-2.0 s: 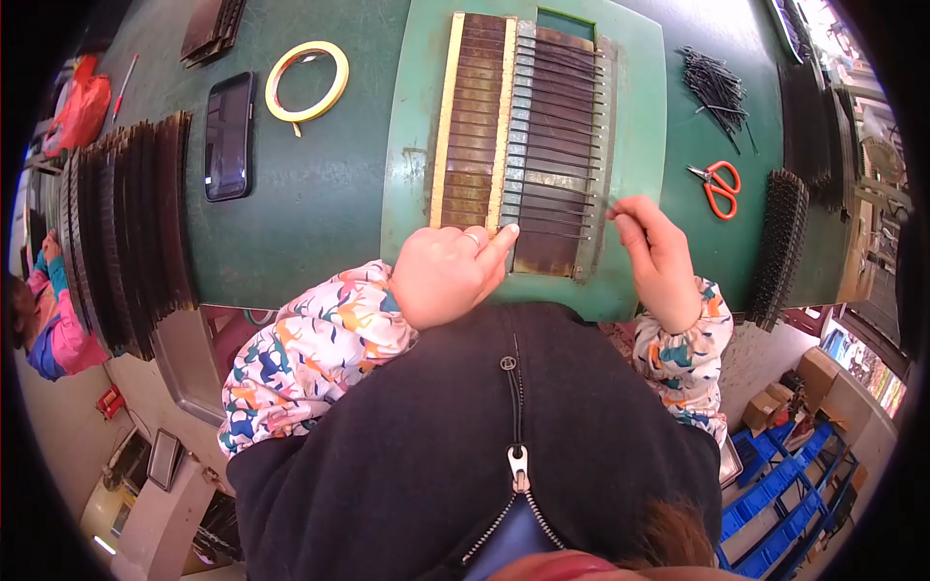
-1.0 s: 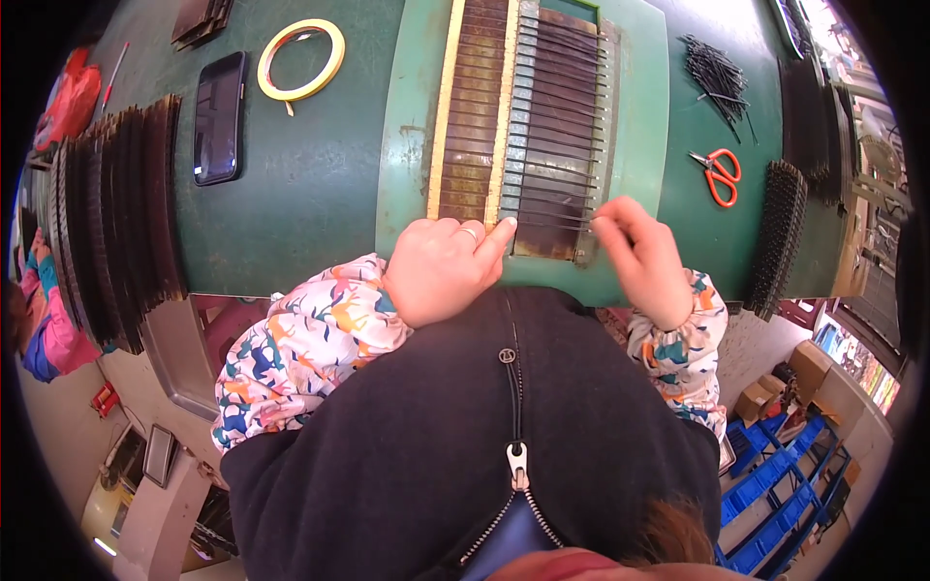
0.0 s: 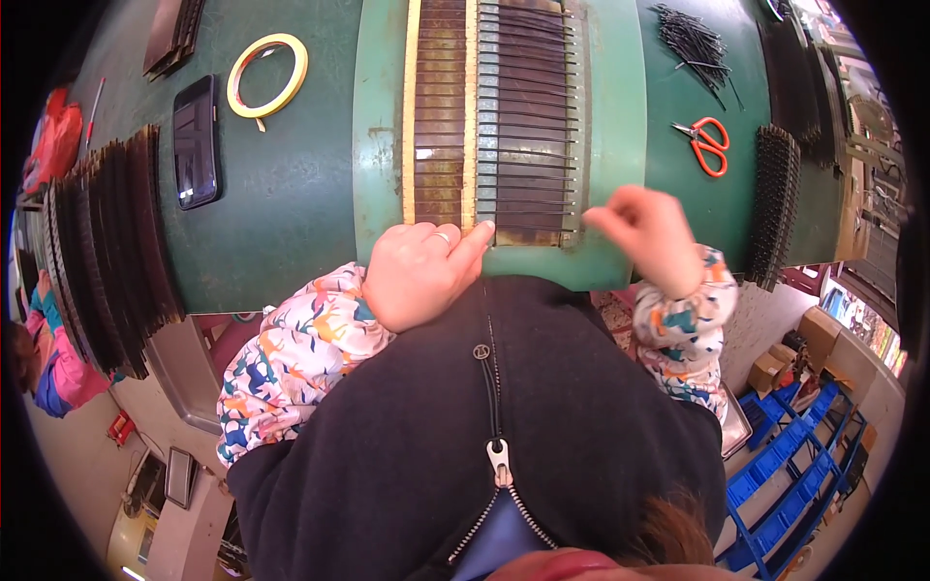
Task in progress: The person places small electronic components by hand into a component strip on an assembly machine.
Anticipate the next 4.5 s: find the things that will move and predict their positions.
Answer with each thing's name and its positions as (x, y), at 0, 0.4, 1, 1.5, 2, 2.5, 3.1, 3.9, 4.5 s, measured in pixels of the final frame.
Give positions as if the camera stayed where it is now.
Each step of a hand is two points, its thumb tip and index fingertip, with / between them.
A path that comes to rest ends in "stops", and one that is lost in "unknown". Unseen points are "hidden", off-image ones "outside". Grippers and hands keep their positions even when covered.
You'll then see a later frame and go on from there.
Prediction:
green tape roll: hidden hidden (264, 341) (440, 259) (539, 312) (524, 289) (525, 287) (521, 278) (520, 273)
left hand: (476, 254)/(490, 226) (235, 317)/(194, 309) (225, 321)/(238, 311) (438, 261)/(454, 262) (527, 356)/(578, 279) (517, 360)/(572, 294) (520, 358)/(573, 290) (519, 342)/(574, 275) (523, 343)/(576, 282)
right hand: (602, 210)/(620, 215) (672, 124)/(664, 91) (567, 223)/(548, 199) (469, 248)/(455, 219) outside outside (543, 38)/(516, 16) (546, 74)/(512, 49) (534, 104)/(514, 81)

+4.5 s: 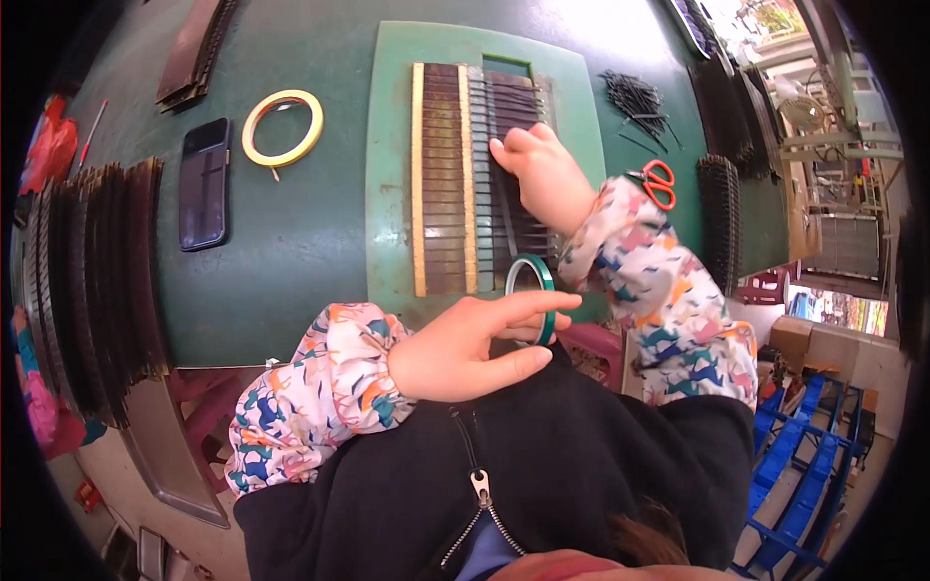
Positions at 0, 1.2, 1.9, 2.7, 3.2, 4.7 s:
green tape roll: (530, 301) (541, 368) (536, 370) (518, 356) (493, 351) (576, 322)
orange-handled scissors: (655, 183) (655, 183) (655, 183) (655, 183) (606, 256) hidden
left hand: (541, 362)/(578, 301) (553, 433)/(577, 403) (548, 425)/(576, 391) (515, 348)/(532, 324) (463, 304)/(509, 310) (579, 394)/(608, 317)
right hand: (517, 169)/(500, 150) (517, 236)/(498, 211) (519, 266)/(500, 240) (538, 285)/(513, 266) (616, 257)/(600, 224) (526, 81)/(529, 78)

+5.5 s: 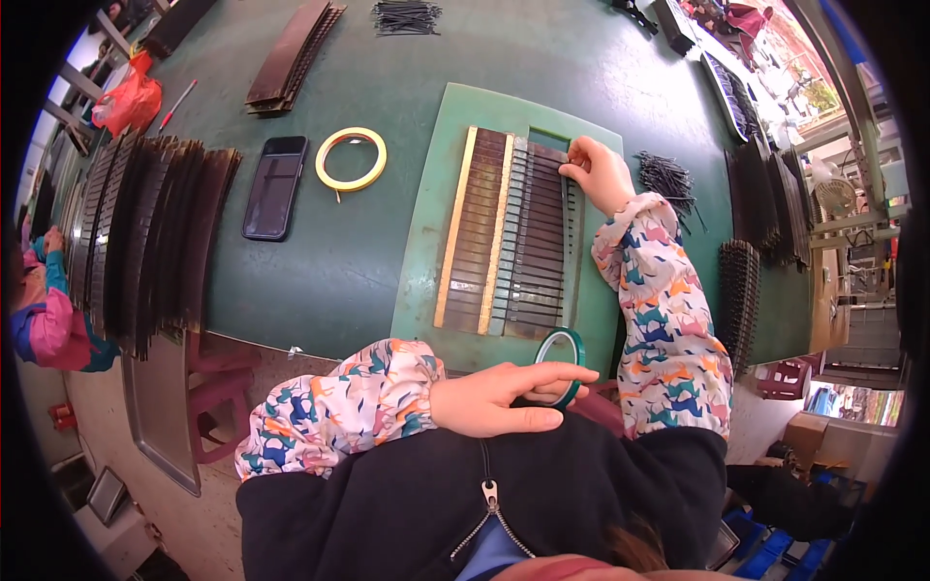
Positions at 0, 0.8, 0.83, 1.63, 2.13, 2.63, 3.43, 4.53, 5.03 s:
green tape roll: (559, 367) (563, 361) (562, 360) (564, 359) (562, 386) (560, 414) (561, 412) (517, 396) (522, 398)
orange-handled scissors: hidden (661, 269) (661, 269) (661, 269) (661, 269) (661, 269) (661, 269) (642, 281) (573, 333)
left hand: (553, 421)/(590, 374) (564, 411)/(598, 368) (564, 410)/(599, 368) (566, 404)/(595, 372) unknown
right hand: (564, 167)/(573, 159) (582, 206)/(559, 187) (581, 208)/(558, 188) (572, 248)/(555, 222) (572, 271)/(557, 247) (566, 290)/(551, 264) (556, 323)/(549, 302) (656, 295)/(650, 267) (583, 350)/(563, 335)

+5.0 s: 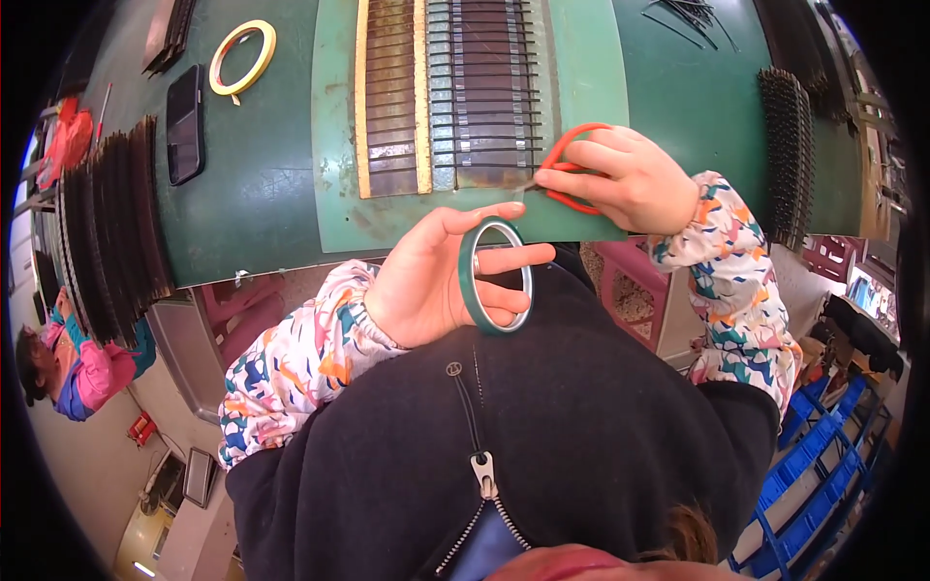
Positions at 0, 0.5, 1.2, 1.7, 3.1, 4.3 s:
brown strip with black components: (490, 81) (490, 81) (538, 30) hidden (806, 126) (793, 154)
green tape roll: (496, 275) (226, 326) hidden hidden hidden hidden
orange-handled scissors: (567, 174) (686, 64) stops
left hand: (466, 204)/(520, 208) (201, 298)/(222, 286) (184, 267)/(177, 268) (113, 230)/(99, 224) outside (776, 48)/(775, 73)
right hand: (584, 197)/(545, 178) (557, 12)/outside outside (858, 256)/(844, 217) (545, 49)/(558, 25) (785, 280)/(788, 253)

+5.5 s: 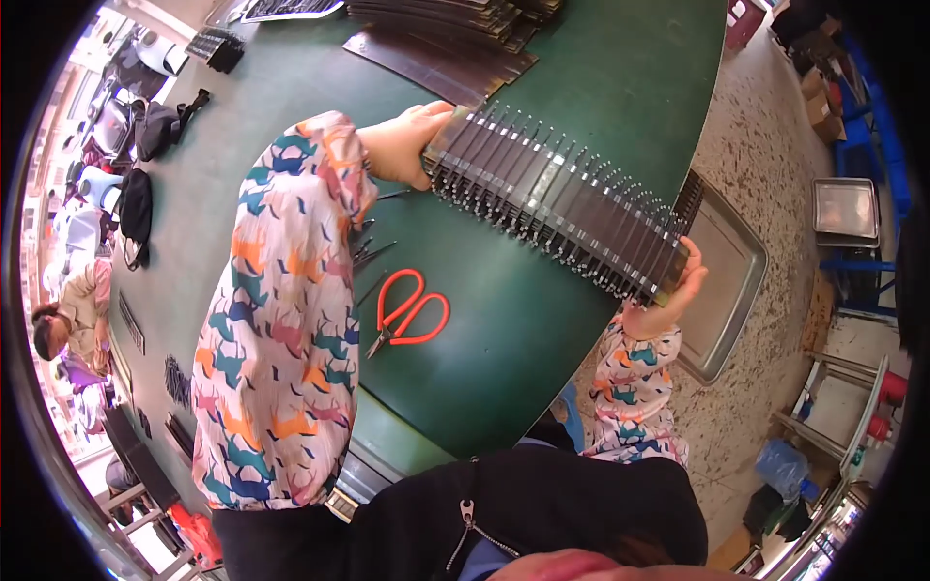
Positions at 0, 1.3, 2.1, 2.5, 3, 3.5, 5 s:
brown strip with black components: (559, 199) (563, 199) (563, 204) (559, 200) (539, 175) stops
stack of component-filled strips: (551, 215) (554, 214) (551, 217) (549, 216) (535, 196) stops
bunch of thin black components: hidden hidden hidden hidden (335, 229) (338, 218) (272, 427)
left hand: (420, 180)/(465, 105) (428, 187)/(470, 108) (421, 182)/(458, 110) (411, 183)/(436, 92) (321, 497)/(315, 462) (349, 539)/(334, 523) (283, 440)/(294, 439)
right hand: (709, 269)/(679, 234) (690, 300)/(694, 246) (676, 295)/(682, 245) (673, 291)/(686, 247) (368, 270)/(356, 254) (367, 227)/(349, 221) (295, 434)/(300, 428)

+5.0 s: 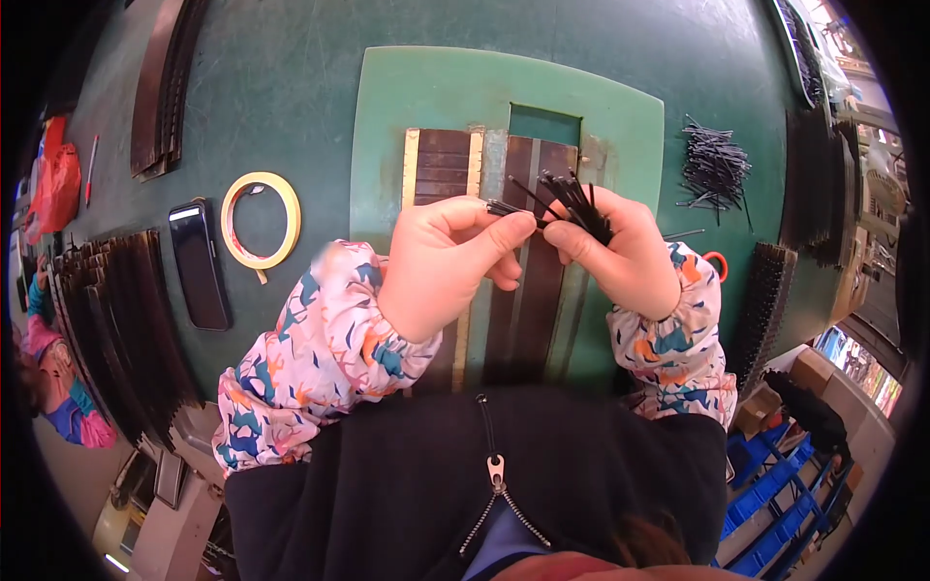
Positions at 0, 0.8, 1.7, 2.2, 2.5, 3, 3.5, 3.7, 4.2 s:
bunch of thin black components: (578, 208) (586, 197) (579, 148) (622, 164) (571, 164) (664, 166) (568, 176) (648, 175) (565, 189)
thin black component: (520, 214) (522, 205) (529, 155) (537, 159) (528, 157) stops
left hand: (523, 219)/(523, 229) (505, 222)/(508, 202) (478, 215)/(496, 174) (476, 217)/(496, 171) (475, 225)/(491, 187) (469, 228)/(493, 182) (473, 236)/(497, 192) (469, 234)/(496, 186) (474, 247)/(495, 209)
right hand: (549, 232)/(547, 229) (566, 218)/(568, 213) (562, 163)/(574, 168) (608, 174)/(608, 175) (558, 179)/(562, 177) (617, 176)/(619, 176) (554, 194)/(557, 196) (618, 188)/(613, 195) (552, 209)/(556, 223)

